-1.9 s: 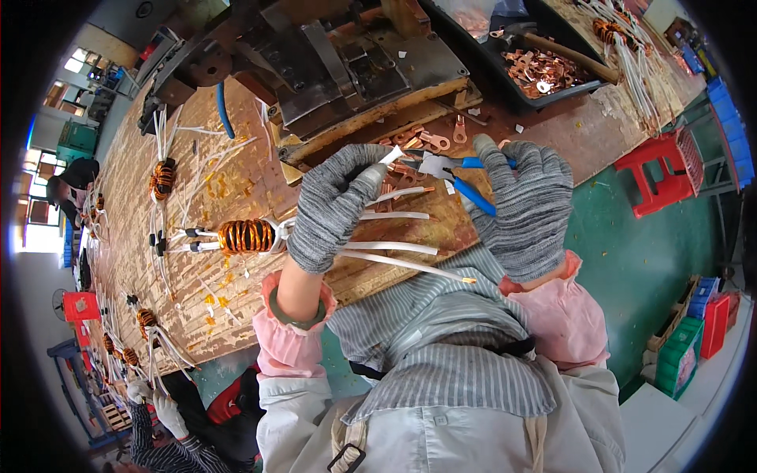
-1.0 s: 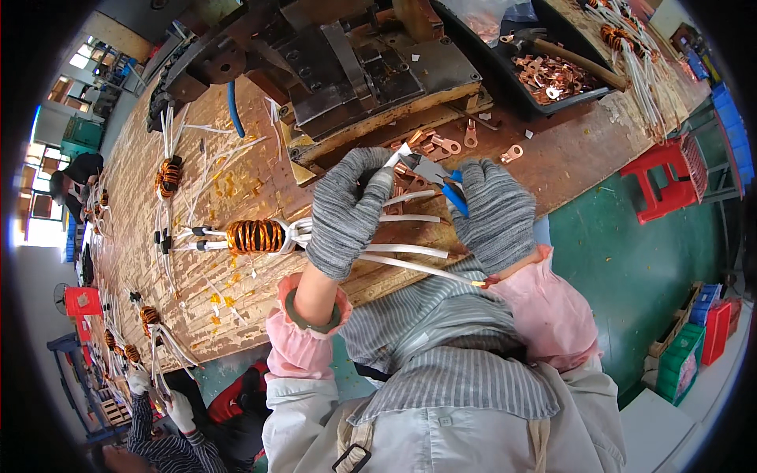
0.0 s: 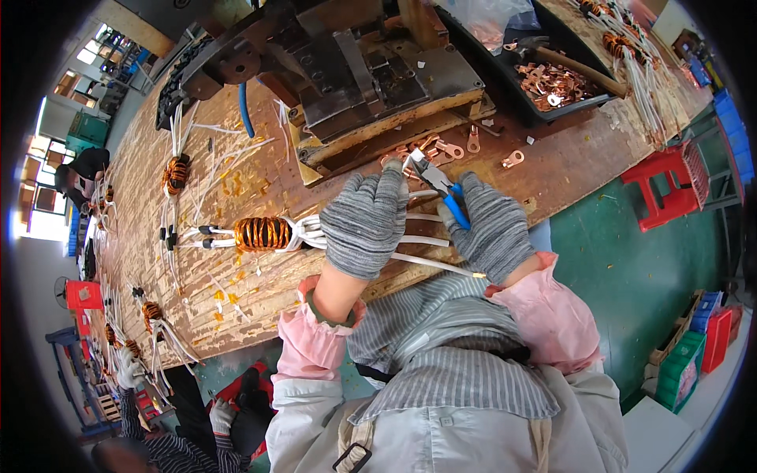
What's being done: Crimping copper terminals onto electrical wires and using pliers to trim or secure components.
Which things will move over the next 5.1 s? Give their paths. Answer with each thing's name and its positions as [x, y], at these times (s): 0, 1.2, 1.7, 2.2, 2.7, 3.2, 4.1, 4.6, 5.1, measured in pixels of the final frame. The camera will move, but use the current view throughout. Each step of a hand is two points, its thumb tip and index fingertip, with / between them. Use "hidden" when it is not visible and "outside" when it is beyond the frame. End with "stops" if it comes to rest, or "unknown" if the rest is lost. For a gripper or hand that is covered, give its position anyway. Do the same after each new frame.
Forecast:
blue-handled cutting pliers: [447, 192] [463, 206] [447, 204] [450, 206] [448, 201] [450, 209] [446, 210] [438, 202] [455, 192]
left hand: [398, 188]/[392, 164] [391, 181]/[391, 165] [382, 176]/[389, 168] [381, 180]/[385, 168] [390, 155]/[392, 159] [389, 195]/[390, 186] [383, 198]/[386, 184] [383, 192]/[388, 180] [390, 196]/[391, 186]
right hand: [444, 210]/[464, 189] [451, 234]/[461, 211] [441, 232]/[430, 221] [448, 230]/[443, 239] [450, 237]/[432, 216] [450, 240]/[440, 241] [438, 231]/[444, 209] [438, 235]/[420, 219] [439, 206]/[446, 184]

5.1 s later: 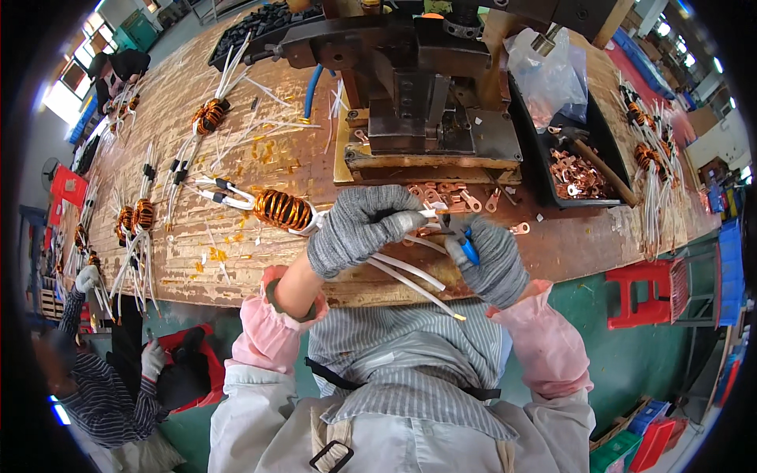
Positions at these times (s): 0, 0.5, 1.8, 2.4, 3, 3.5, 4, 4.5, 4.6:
blue-handled cutting pliers: [464, 239] [456, 248] [467, 218] [463, 222] [577, 243] [547, 236] [493, 231] [489, 215] [487, 215]
left hand: [416, 223]/[418, 214] [412, 234]/[418, 229] [414, 196]/[423, 203] [415, 199]/[422, 206] [419, 240]/[425, 219] [423, 214]/[426, 203] [429, 200]/[439, 189] [426, 192]/[434, 188] [425, 194]/[433, 189]
right hand: [446, 246]/[458, 229] [446, 275]/[433, 256] [463, 228]/[492, 199] [456, 224]/[478, 211] [563, 232]/[561, 230] [521, 238]/[534, 227] [506, 254]/[528, 212] [505, 239]/[523, 197] [503, 239]/[520, 197]

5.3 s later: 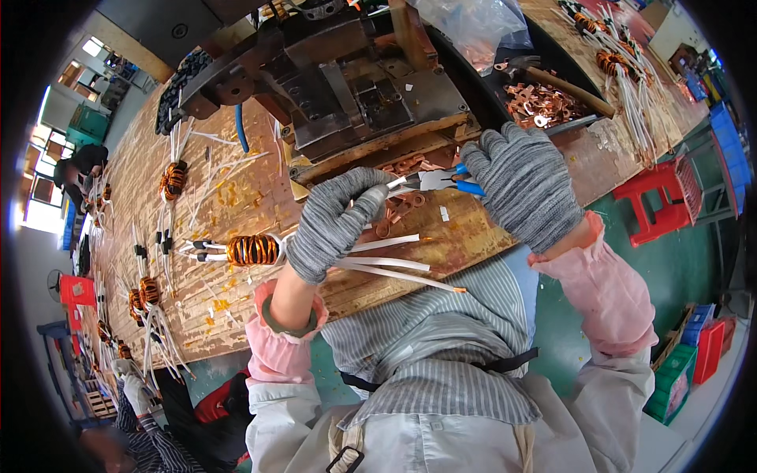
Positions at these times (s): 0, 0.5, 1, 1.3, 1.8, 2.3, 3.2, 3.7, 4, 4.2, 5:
blue-handled cutting pliers: [454, 180] [455, 215] [464, 171] [466, 177] [457, 179] [461, 185] [440, 183] [432, 180] [420, 172] [420, 178] [434, 205]
left hand: [378, 193]/[387, 184] [385, 191]/[385, 181] [387, 199]/[387, 191] [391, 200]/[391, 191] [392, 206]/[394, 194] [390, 208]/[395, 197] [377, 181]/[381, 173] [375, 180]/[378, 171] [369, 177]/[372, 169] [368, 178]/[371, 169] [366, 187]/[369, 173]
right hand: [484, 175]/[474, 148] [476, 216]/[475, 189] [495, 174]/[482, 129] [497, 161]/[483, 132] [489, 164]/[475, 139] [488, 177]/[478, 152] [446, 197]/[472, 150] [439, 192]/[459, 148] [432, 189]/[445, 156] [427, 191]/[440, 168] [426, 228]/[443, 209]

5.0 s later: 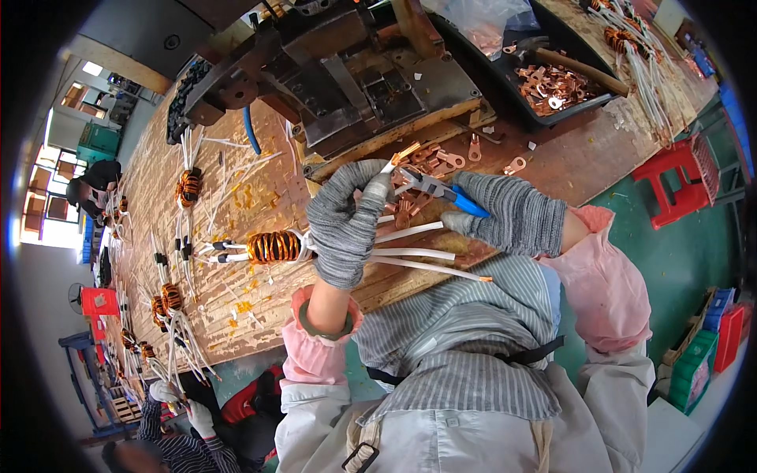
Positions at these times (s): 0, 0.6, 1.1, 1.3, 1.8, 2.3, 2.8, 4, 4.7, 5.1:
blue-handled cutting pliers: [453, 195] [456, 174] [464, 192] [466, 203] [464, 203] [461, 203] [526, 191] [461, 199] [478, 185] [493, 178]
left hand: [381, 180]/[384, 166] [391, 177]/[393, 167] [402, 194]/[398, 180] [401, 199]/[397, 185] [406, 210]/[402, 195] [413, 217]/[409, 204] [414, 222]/[416, 209] [414, 239]/[415, 228] [431, 240]/[425, 216] [410, 176]/[391, 188]
right hand: [446, 219]/[462, 198] [447, 194]/[469, 173] [460, 217]/[467, 192] [462, 228]/[464, 198] [470, 229]/[457, 192] [469, 217]/[454, 192] [500, 179]/[503, 165] [459, 183]/[437, 166] [478, 187]/[477, 163] [489, 187]/[484, 152]

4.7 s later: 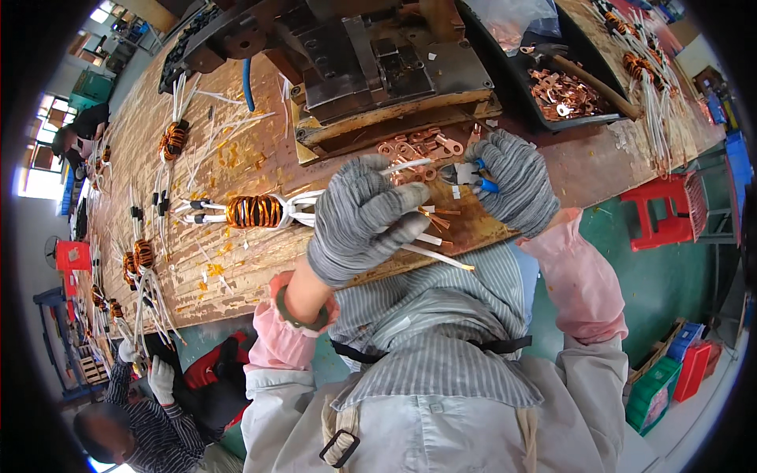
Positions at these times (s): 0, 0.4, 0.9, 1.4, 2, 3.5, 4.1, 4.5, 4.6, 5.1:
blue-handled cutting pliers: [475, 175] [492, 171] [456, 151] [451, 163] [597, 173] [475, 152] [477, 144] [476, 172] [477, 176] [493, 154]
copper coil with white-sleeved wire leads: [269, 212] [264, 211] [250, 208] [251, 209] [252, 206] [264, 208] [271, 210] stops
left hand: [422, 223]/[420, 197] [414, 154]/[390, 163] [402, 148]/[421, 128] [429, 131]/[395, 164] [382, 160]/[388, 143] [386, 141]/[396, 128] [394, 148]/[400, 139] [401, 157]/[400, 145] [403, 157]/[401, 145] [402, 166]/[404, 153]
right hand: [475, 178]/[478, 153] [486, 179]/[488, 143] [460, 158]/[465, 110] [448, 165]/[458, 136] [591, 149]/[576, 156] [492, 167]/[496, 125] [496, 142]/[494, 114] [490, 186]/[492, 165] [492, 203]/[494, 182] [513, 150]/[504, 108]

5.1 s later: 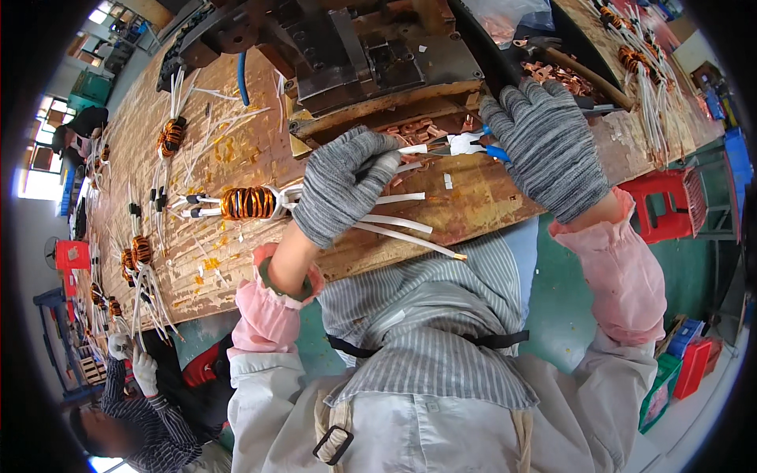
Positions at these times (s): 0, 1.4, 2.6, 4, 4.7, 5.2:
blue-handled cutting pliers: [480, 143] [550, 119] [421, 125] [433, 155] [444, 167] [446, 170]
left hand: [389, 158]/[391, 145] [385, 151]/[392, 148] [367, 128]/[372, 116] [368, 137]/[371, 125] [371, 156]/[373, 138] [382, 169]/[382, 148]
right hand: [501, 138]/[490, 97] [526, 121]/[537, 99] [425, 141]/[441, 106] [424, 165]/[442, 144] [432, 183]/[437, 155] [438, 202]/[424, 174]

